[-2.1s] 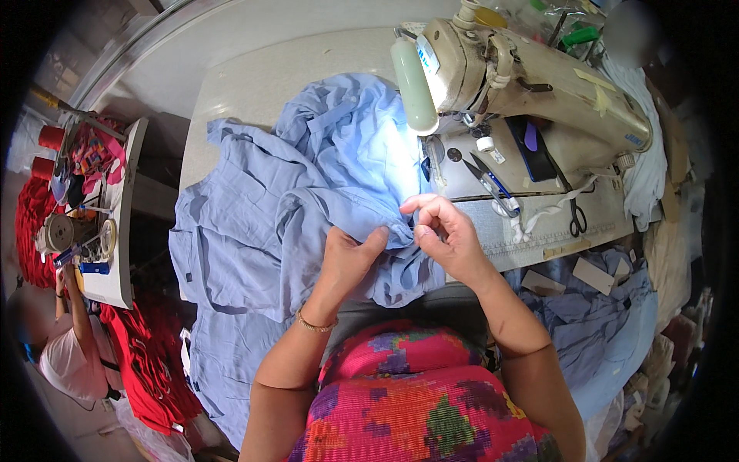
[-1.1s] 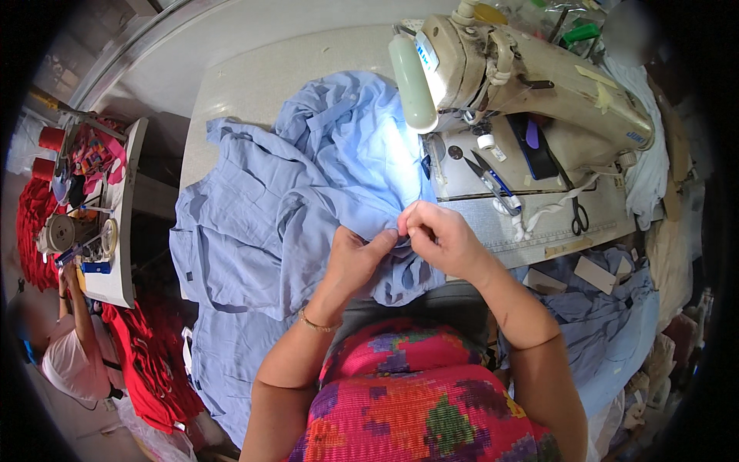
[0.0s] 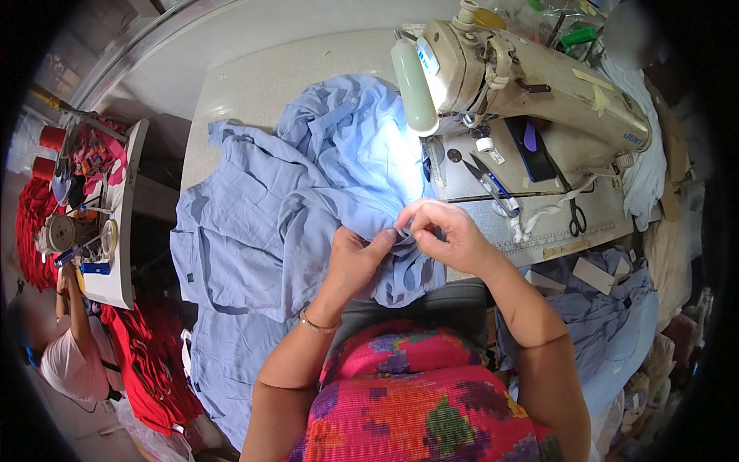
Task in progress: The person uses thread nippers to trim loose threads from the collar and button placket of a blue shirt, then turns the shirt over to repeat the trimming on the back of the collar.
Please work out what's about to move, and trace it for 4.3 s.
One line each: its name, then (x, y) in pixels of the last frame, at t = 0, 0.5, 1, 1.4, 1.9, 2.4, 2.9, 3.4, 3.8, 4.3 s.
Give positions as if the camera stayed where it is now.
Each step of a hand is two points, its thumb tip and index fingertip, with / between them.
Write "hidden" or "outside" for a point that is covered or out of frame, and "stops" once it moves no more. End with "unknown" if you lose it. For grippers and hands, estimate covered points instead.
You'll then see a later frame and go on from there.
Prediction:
left hand: (391, 233)/(394, 226) (385, 229)/(391, 219) (391, 236)/(391, 229) (386, 236)/(389, 228) (393, 231)/(384, 247) (387, 227)/(394, 222) (405, 240)/(392, 220) (398, 242)/(389, 232) (394, 239)/(391, 237) (392, 243)/(389, 245)
right hand: (418, 240)/(417, 237) (421, 213)/(424, 204) (414, 221)/(414, 217) (405, 216)/(403, 190) (411, 217)/(410, 201) (405, 225)/(411, 210) (418, 213)/(416, 194) (410, 227)/(410, 188) (405, 234)/(407, 201) (412, 225)/(413, 196)

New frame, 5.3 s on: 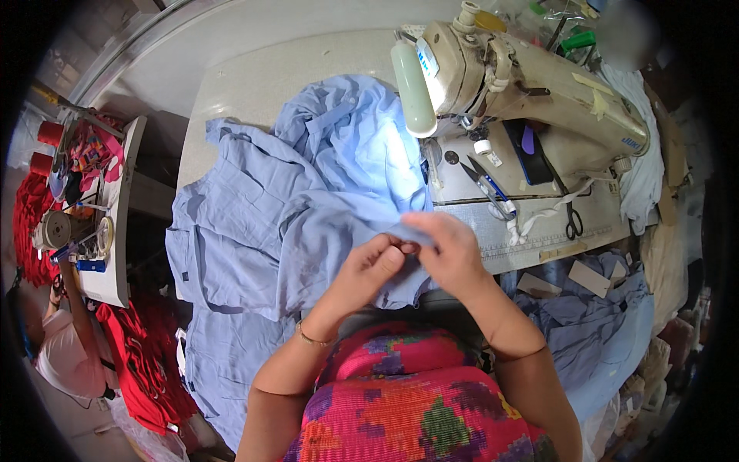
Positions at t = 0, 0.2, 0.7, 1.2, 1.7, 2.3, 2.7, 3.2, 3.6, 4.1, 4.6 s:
left hand: (403, 247)/(409, 256) (386, 231)/(399, 238) (397, 239)/(400, 227) (393, 235)/(401, 228) (394, 236)/(402, 232) (401, 239)/(405, 235) (404, 244)/(406, 239) (400, 238)/(405, 235) (402, 239)/(405, 237) (404, 241)/(400, 240) (396, 236)/(403, 233)
right hand: (415, 244)/(406, 222) (406, 269)/(390, 251) (415, 237)/(414, 218) (413, 235)/(409, 217) (412, 235)/(407, 218) (416, 244)/(418, 236) (416, 240)/(418, 236) stops

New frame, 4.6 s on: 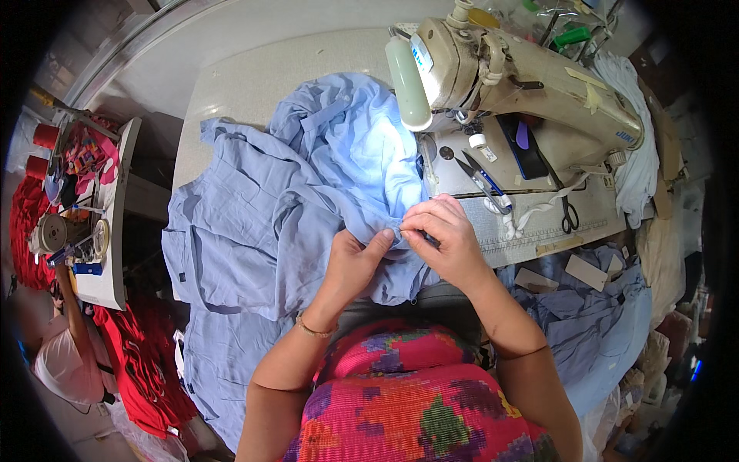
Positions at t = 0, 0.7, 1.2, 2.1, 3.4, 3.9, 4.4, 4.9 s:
left hand: (390, 232)/(397, 229) (382, 227)/(391, 222) (378, 222)/(385, 217) (389, 231)/(395, 221) (398, 235)/(392, 231) (387, 232)/(386, 232) (386, 234)/(386, 229) (385, 237)/(384, 236)
right hand: (412, 233)/(414, 228) (407, 239)/(411, 224) (404, 252)/(406, 249) (403, 216)/(400, 216) (409, 221)/(397, 218) (407, 226)/(399, 220) stops

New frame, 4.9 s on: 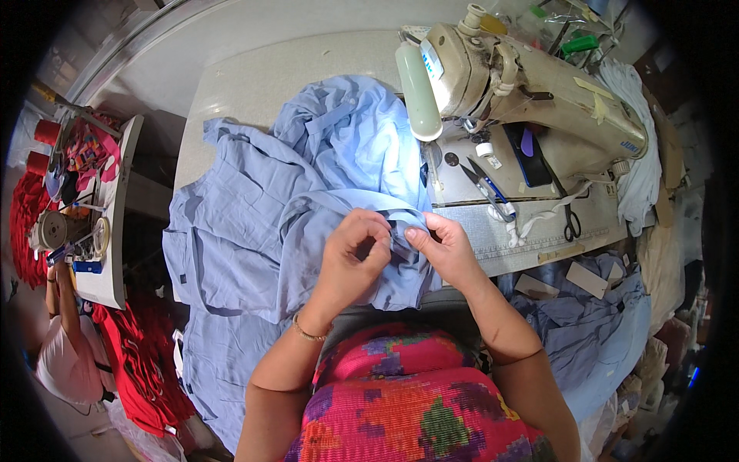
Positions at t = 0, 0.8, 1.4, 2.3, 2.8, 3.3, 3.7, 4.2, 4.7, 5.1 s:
blue-handled thread nippers: (488, 187) (488, 187) (488, 187) (488, 187) (488, 187) (488, 187) (488, 187) (473, 205) (454, 225) (429, 234)
left hand: (388, 244)/(386, 243) (371, 232)/(368, 226) (386, 244)/(388, 234) (393, 246)/(393, 234) (365, 229)/(363, 225) (405, 248)/(400, 244) (401, 245)/(398, 247) (395, 234)/(395, 236) (395, 235)/(397, 236) (399, 236)/(398, 242)
right hand: (407, 233)/(398, 231) (406, 238)/(407, 238) (405, 240)/(413, 240) (411, 238)/(405, 238) (412, 241)/(411, 239) (416, 234)/(404, 229) (413, 226)/(408, 228) (461, 195)/(457, 179) (441, 236)/(438, 220) (417, 245)/(423, 237)

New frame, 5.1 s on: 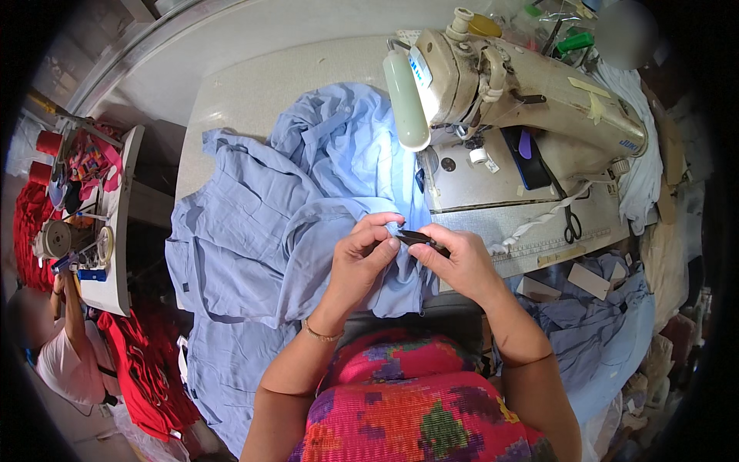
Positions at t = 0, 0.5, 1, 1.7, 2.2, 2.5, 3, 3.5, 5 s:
blue-handled thread nippers: (425, 241) (425, 242) (460, 188) (482, 191) (482, 191) (482, 191) (482, 191) (482, 191) (431, 252)
left hand: (397, 243)/(396, 249) (397, 244)/(395, 251) (395, 245)/(394, 248) (401, 250)/(400, 246) (394, 245)/(397, 243) (395, 246)/(397, 238) (365, 230)/(365, 231) (399, 246)/(397, 240) (405, 250)/(403, 243)
right hand: (415, 252)/(421, 243) (416, 252)/(424, 249) (461, 200)/(463, 185) (416, 236)/(411, 205) (420, 233)/(416, 208) (420, 234)/(416, 209) (421, 233)/(418, 211) (420, 236)/(417, 213) (432, 263)/(441, 249)

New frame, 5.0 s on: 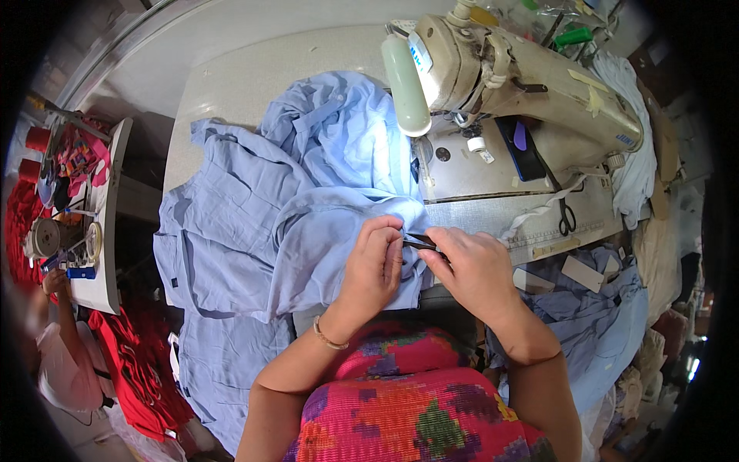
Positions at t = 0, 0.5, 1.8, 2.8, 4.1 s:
blue-handled thread nippers: (427, 243) (423, 241) (484, 192) stops
left hand: (398, 241)/(397, 234) (400, 245)/(398, 233) (394, 246)/(393, 238) (391, 238)/(395, 227) (399, 244)/(389, 213)
right hand: (427, 254)/(436, 240) (426, 251)/(437, 243) (411, 229)/(404, 199) (414, 238)/(419, 209) (414, 244)/(414, 223)

